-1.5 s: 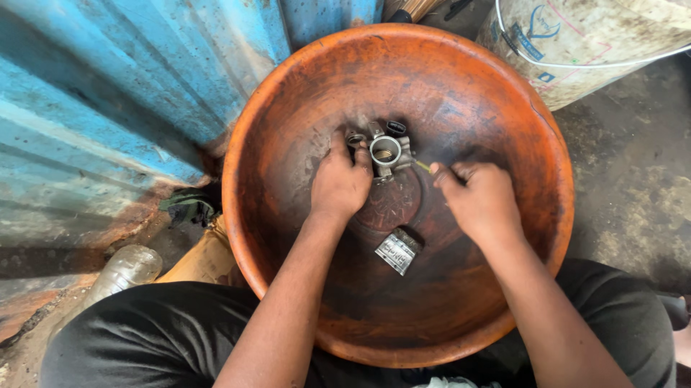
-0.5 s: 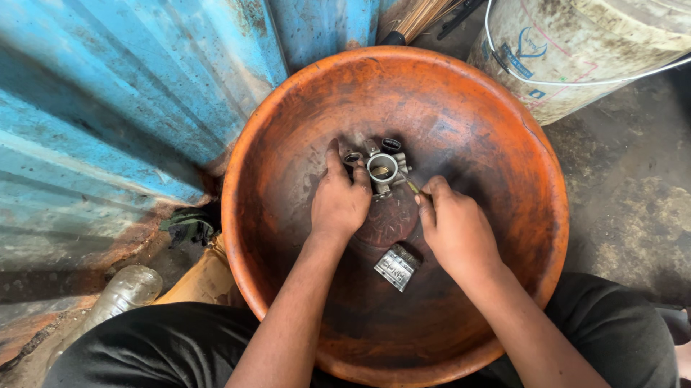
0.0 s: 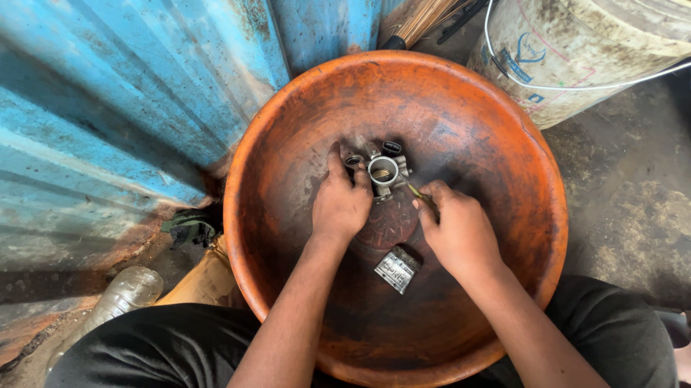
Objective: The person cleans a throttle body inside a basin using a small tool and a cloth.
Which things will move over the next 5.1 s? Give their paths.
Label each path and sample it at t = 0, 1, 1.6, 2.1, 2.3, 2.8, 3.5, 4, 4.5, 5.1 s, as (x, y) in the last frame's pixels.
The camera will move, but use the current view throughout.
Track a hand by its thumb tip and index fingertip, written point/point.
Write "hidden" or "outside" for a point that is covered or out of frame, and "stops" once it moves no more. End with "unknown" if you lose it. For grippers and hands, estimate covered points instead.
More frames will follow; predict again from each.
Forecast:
right hand: (418, 200)/(425, 193) (420, 201)/(415, 182) (419, 201)/(413, 183) (421, 202)/(417, 184) (422, 209)/(417, 196) (417, 200)/(417, 187) (416, 200)/(408, 186) (422, 199)/(424, 197) (426, 201)/(428, 201) (427, 196)/(433, 192)

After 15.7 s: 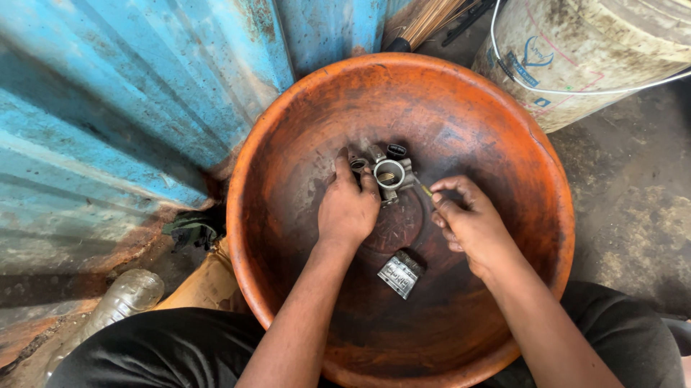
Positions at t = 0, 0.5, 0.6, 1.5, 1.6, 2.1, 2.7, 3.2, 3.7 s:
small yellow-handled screwdriver: (431, 195) (428, 195) (425, 199) (408, 217) (405, 217) (420, 202) (416, 216) stops
right hand: (434, 200)/(433, 191) (433, 199)/(431, 191) (432, 204)/(428, 194) (415, 225)/(417, 207) (411, 223)/(418, 202) (435, 213)/(426, 201) (418, 224)/(415, 212) (417, 225)/(413, 211) (415, 222)/(414, 206)

